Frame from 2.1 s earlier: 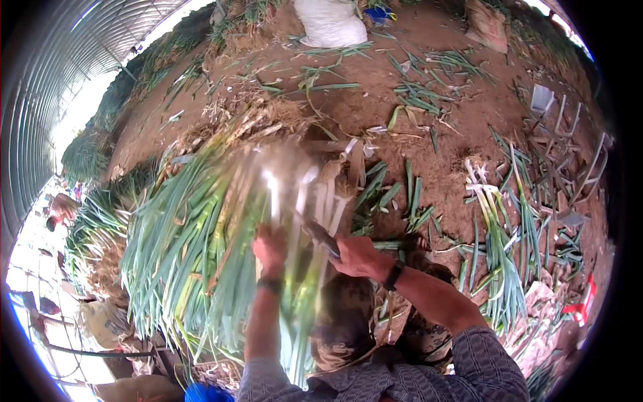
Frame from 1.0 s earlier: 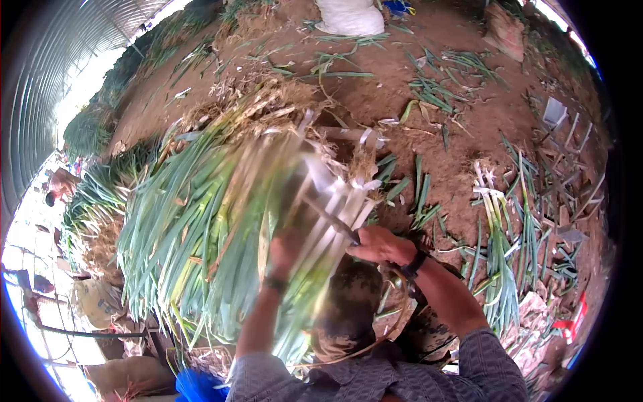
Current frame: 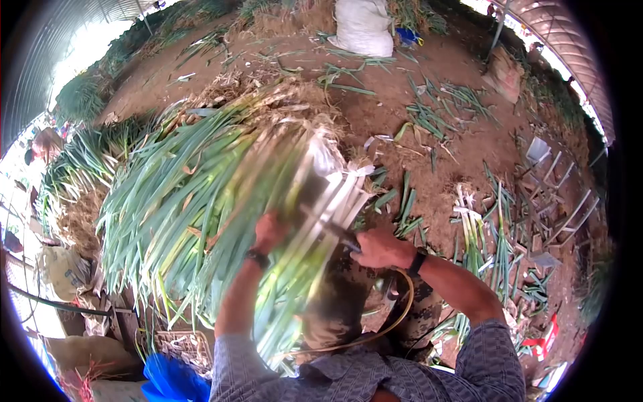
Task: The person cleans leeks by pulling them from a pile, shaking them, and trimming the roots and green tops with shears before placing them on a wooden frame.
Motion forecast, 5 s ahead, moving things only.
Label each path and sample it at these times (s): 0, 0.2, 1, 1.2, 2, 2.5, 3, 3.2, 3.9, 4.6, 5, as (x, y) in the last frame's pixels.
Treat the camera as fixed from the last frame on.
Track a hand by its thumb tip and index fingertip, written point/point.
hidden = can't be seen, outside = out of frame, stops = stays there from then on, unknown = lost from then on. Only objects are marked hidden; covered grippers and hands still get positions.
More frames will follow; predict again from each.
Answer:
dark-handled nozzle tool with hose: (339, 233) (338, 237) (332, 230) (336, 220) (355, 193) (337, 228) (337, 225) (336, 221) (346, 200) (359, 191) (355, 199)
long white-stemmed leek: (277, 215) (278, 213) (282, 194) (284, 192) (286, 186) (278, 191) (279, 191) (280, 194) (285, 189) (297, 180) (305, 172)
left hand: (289, 222)/(280, 215) (288, 220)/(283, 212) (282, 188)/(284, 183) (286, 189)/(284, 184) (286, 197)/(286, 196) (279, 194)/(278, 189) (284, 192)/(279, 187) (280, 195)/(280, 188) (287, 179)/(288, 179) (308, 169)/(309, 179) (302, 164)/(308, 182)
right hand: (355, 255)/(366, 247) (353, 253)/(366, 246) (345, 249)/(352, 242) (347, 243)/(355, 236) (356, 215)/(364, 215) (347, 247)/(355, 238) (345, 242)/(353, 235) (346, 240)/(354, 234) (357, 225)/(362, 222) (360, 210)/(366, 204) (358, 220)/(364, 213)

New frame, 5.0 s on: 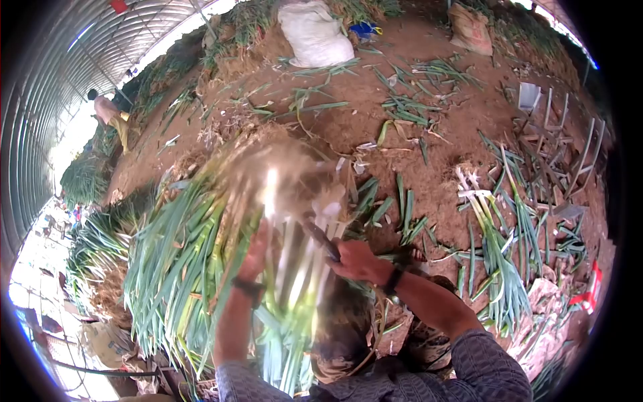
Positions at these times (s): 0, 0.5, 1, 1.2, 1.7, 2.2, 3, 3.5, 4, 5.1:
dark-handled nozzle tool with hose: (321, 239) (319, 242) (320, 242) (319, 239) (323, 254) (323, 240) (345, 265) (329, 274) (318, 379) (503, 340)
bunch of peeled leeks: (302, 286) (302, 286) (302, 286) (302, 286) (302, 286) (307, 289) (309, 281) (303, 306) (291, 349) (499, 77)
long white-stemmed leek: (267, 226) (264, 234) (271, 234) (270, 236) (270, 256) (298, 278) hidden hidden hidden hidden
left hand: (261, 221)/(274, 234) (269, 228)/(270, 232) (276, 231)/(272, 239) (277, 235)/(273, 242) (277, 254)/(267, 252) (315, 276)/(298, 257) (308, 276)/(312, 261) (307, 318)/(308, 293) (305, 389)/(294, 361) unknown
right hand: (328, 260)/(336, 250) (326, 266)/(333, 254) (329, 261)/(337, 251) (329, 261)/(338, 252) (332, 274)/(350, 269) (330, 266)/(340, 261) (341, 265)/(345, 273) (320, 285)/(325, 289) (311, 386)/(300, 374) (496, 357)/(494, 341)

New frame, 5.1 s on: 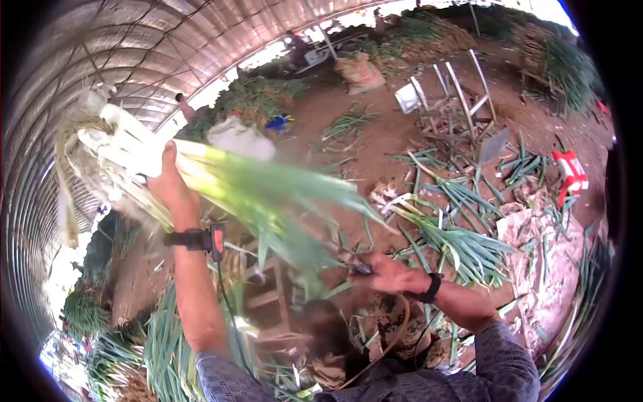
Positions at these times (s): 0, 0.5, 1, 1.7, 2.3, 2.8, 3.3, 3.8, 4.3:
dark-handled nozzle tool with hose: (354, 264) (367, 292) (410, 265) (268, 304) (264, 291) (262, 288) (240, 287) (248, 287) (250, 304)
bunch of peeled leeks: (206, 171) (273, 154) (402, 196) (423, 237) stops
left hand: (169, 143)/(160, 143) (240, 124)/(244, 121) (352, 175)/(361, 179) (313, 337)/(317, 332) (205, 307)/(200, 303) (225, 311)/(217, 306) (216, 307)/(212, 303) (206, 302)/(195, 297) (229, 324)/(221, 323)
right hand: (349, 276)/(353, 270) (379, 309)/(375, 299) (408, 278)/(405, 284) (264, 314)/(274, 314) (266, 301)/(270, 299) (270, 297)/(271, 290) (245, 300)/(246, 294) (250, 296)/(254, 292) (258, 305)/(258, 297)

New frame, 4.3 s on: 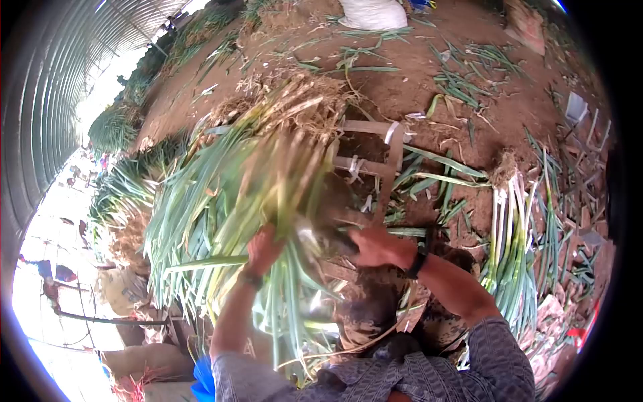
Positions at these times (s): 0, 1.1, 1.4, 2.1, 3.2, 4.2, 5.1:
dark-handled nozzle tool with hose: (340, 240) (348, 224) (351, 222) (366, 206) (365, 233) (355, 244) (358, 232)
long white-stemmed leek: (281, 229) (302, 239) (309, 239) (310, 240) (353, 225) stops
long white-stemmed leek: hidden hidden hidden hidden (307, 215) (298, 205) (305, 211)
left hand: (286, 239)/(274, 231) (308, 241)/(311, 238) (298, 254)/(310, 245) (310, 250)/(316, 250) (326, 237)/(324, 229) (299, 210)/(302, 206) (310, 214)/(301, 212)
right hand: (351, 250)/(356, 235) (359, 237)/(352, 214) (360, 234)/(357, 213) (371, 233)/(374, 221) (378, 254)/(382, 248) (377, 262)/(380, 253) (373, 251)/(375, 239)

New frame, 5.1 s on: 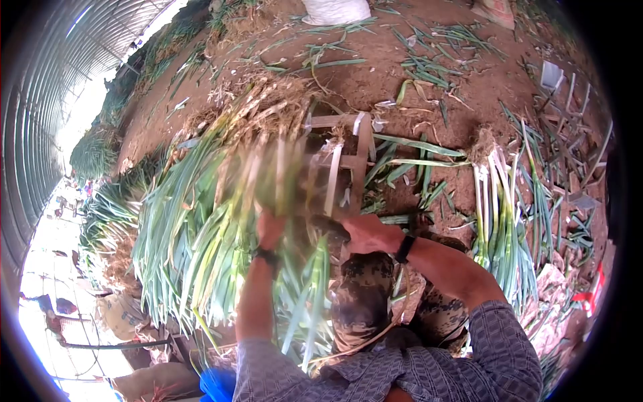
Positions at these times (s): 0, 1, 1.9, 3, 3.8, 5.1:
dark-handled nozzle tool with hose: (331, 227) (331, 219) (335, 207) (329, 229) (327, 214) (334, 193)
long white-stemmed leek: (279, 213) (286, 218) (292, 212) (282, 220) (281, 217) (301, 207)
left hand: (285, 215)/(276, 214) (292, 231)/(284, 226) (294, 207)/(287, 207) (283, 216)/(282, 217) (289, 212)/(281, 218) (311, 212)/(306, 214)
right hand: (349, 244)/(349, 232) (350, 234)/(348, 221) (348, 229)/(354, 217) (348, 242)/(342, 229) (340, 232)/(340, 218) (341, 217)/(348, 207)

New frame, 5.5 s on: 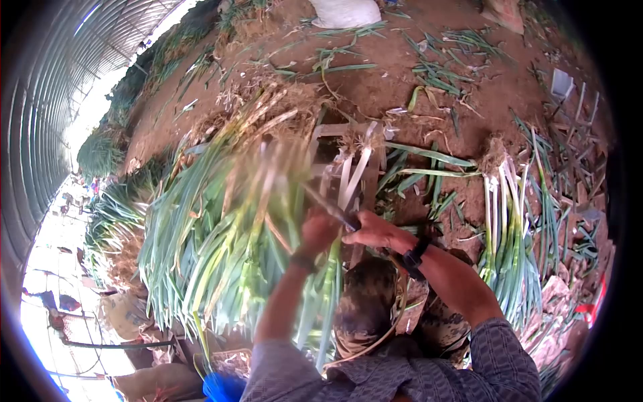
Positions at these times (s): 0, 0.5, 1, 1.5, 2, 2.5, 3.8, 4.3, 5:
dark-handled nozzle tool with hose: (341, 215) (318, 246) (324, 248) (328, 242) (317, 258) (324, 258) (336, 217) (338, 217) (336, 227)
long white-stemmed leek: hidden (254, 235) (275, 236) (275, 233) (272, 237) (278, 243) (296, 241) (296, 243) (318, 245)
left hand: (333, 223)/(331, 220) (248, 248)/(242, 237) (274, 236)/(271, 236) (122, 35)/(140, 23) (257, 230)/(254, 228) (268, 241)/(265, 237) (299, 257)/(298, 252) (293, 269)/(296, 262) (331, 253)/(328, 250)
right hand: (345, 237)/(352, 230) (328, 272)/(336, 261) (335, 272)/(344, 263) (337, 266)/(346, 260) (346, 273)/(346, 264) (349, 270)/(347, 261) (351, 236)/(353, 228) (350, 235)/(354, 224) (339, 247)/(348, 241)

